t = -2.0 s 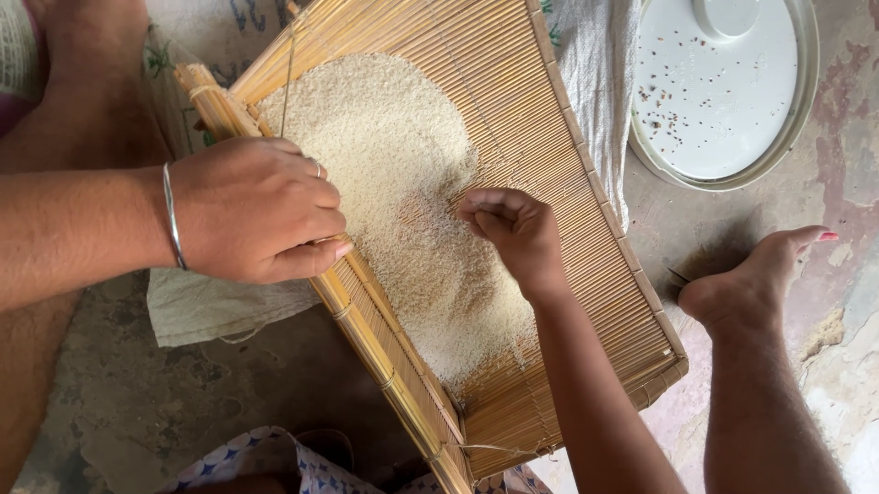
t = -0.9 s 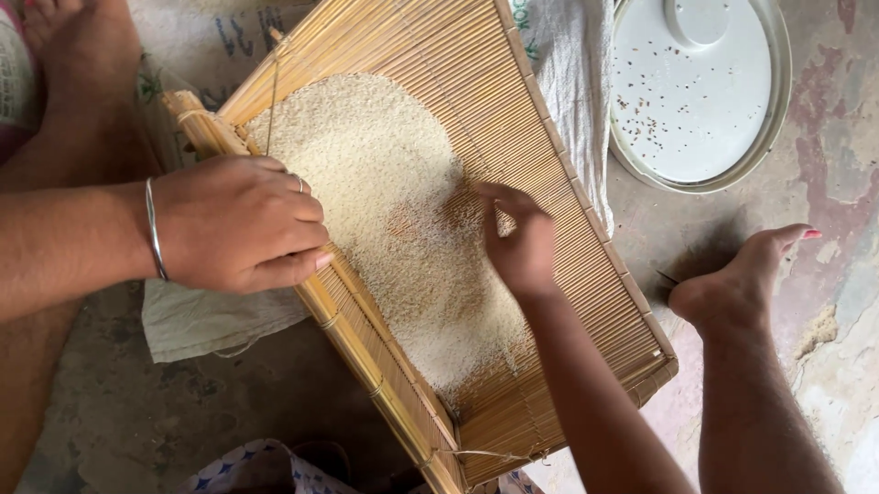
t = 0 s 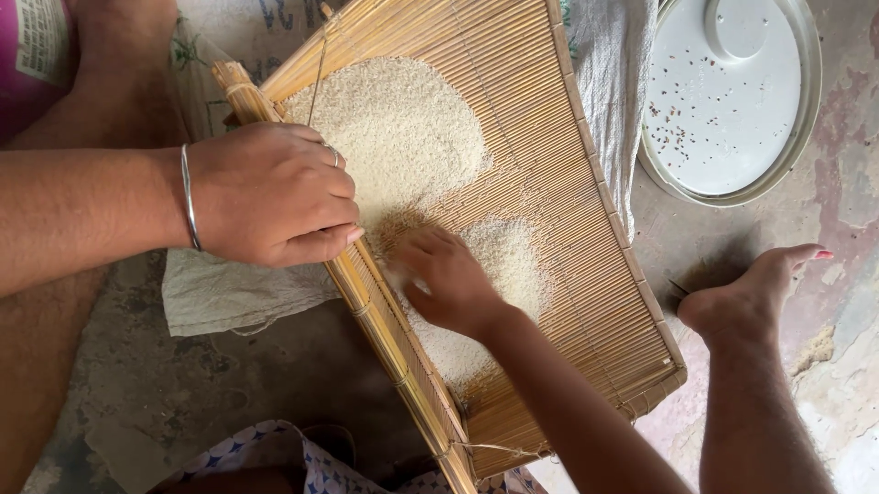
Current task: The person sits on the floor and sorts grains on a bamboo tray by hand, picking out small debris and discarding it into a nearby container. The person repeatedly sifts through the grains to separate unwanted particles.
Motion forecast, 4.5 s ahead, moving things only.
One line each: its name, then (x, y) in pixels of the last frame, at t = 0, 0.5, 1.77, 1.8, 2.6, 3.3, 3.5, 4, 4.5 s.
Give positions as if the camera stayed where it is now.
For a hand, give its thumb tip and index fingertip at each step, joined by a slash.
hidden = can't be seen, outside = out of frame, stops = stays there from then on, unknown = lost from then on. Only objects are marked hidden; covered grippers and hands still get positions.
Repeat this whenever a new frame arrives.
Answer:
bamboo winnowing tray: (474, 231) (469, 225) (480, 225) (479, 226) (481, 228) (467, 239) (463, 238) (483, 235) (457, 241)
left hand: (352, 240)/(329, 226) (347, 231)/(324, 220) (356, 235)/(332, 221) (356, 235)/(333, 221) (359, 228)/(336, 218) (352, 238)/(340, 228) (350, 239)/(341, 227) (353, 237)/(350, 222) (334, 243)/(304, 235)
right hand: (398, 275)/(395, 271) (525, 236)/(489, 242) (367, 216)/(373, 195) (366, 216)/(372, 195) (374, 208)/(375, 194) (602, 203)/(601, 197) (659, 175)/(658, 172) (530, 221)/(527, 210) (349, 241)/(338, 222)

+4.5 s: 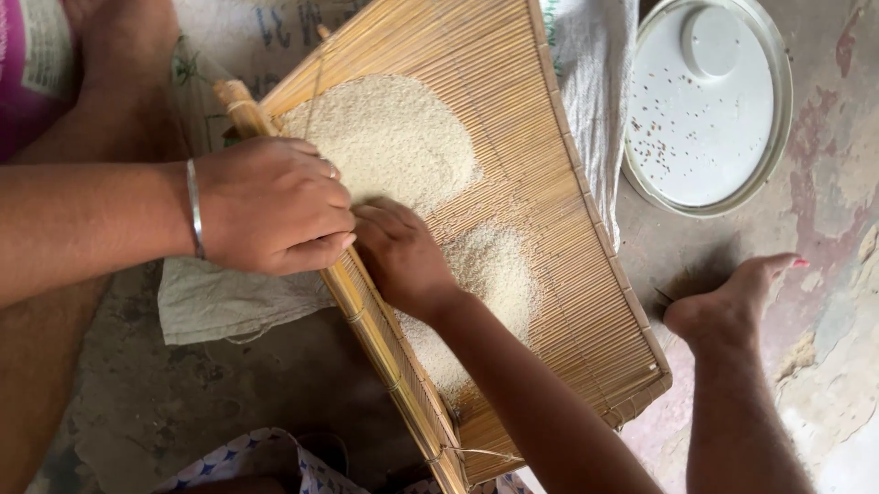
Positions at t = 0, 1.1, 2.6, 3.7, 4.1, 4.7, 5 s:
bamboo winnowing tray: (460, 240) (460, 231) (463, 228) (461, 224) (451, 215) (450, 228) (466, 213)
left hand: (345, 243)/(316, 236) (348, 237)/(327, 231) (347, 236)/(325, 232) (345, 223)/(330, 216) (339, 196)/(329, 186) (351, 210)/(339, 179) (341, 233)/(340, 190)
right hand: (356, 245)/(346, 227) (385, 231)/(367, 223) (446, 249)/(415, 249) (449, 196)/(439, 203) (465, 206)/(440, 207) (470, 257)/(451, 238) (573, 281)/(535, 270)

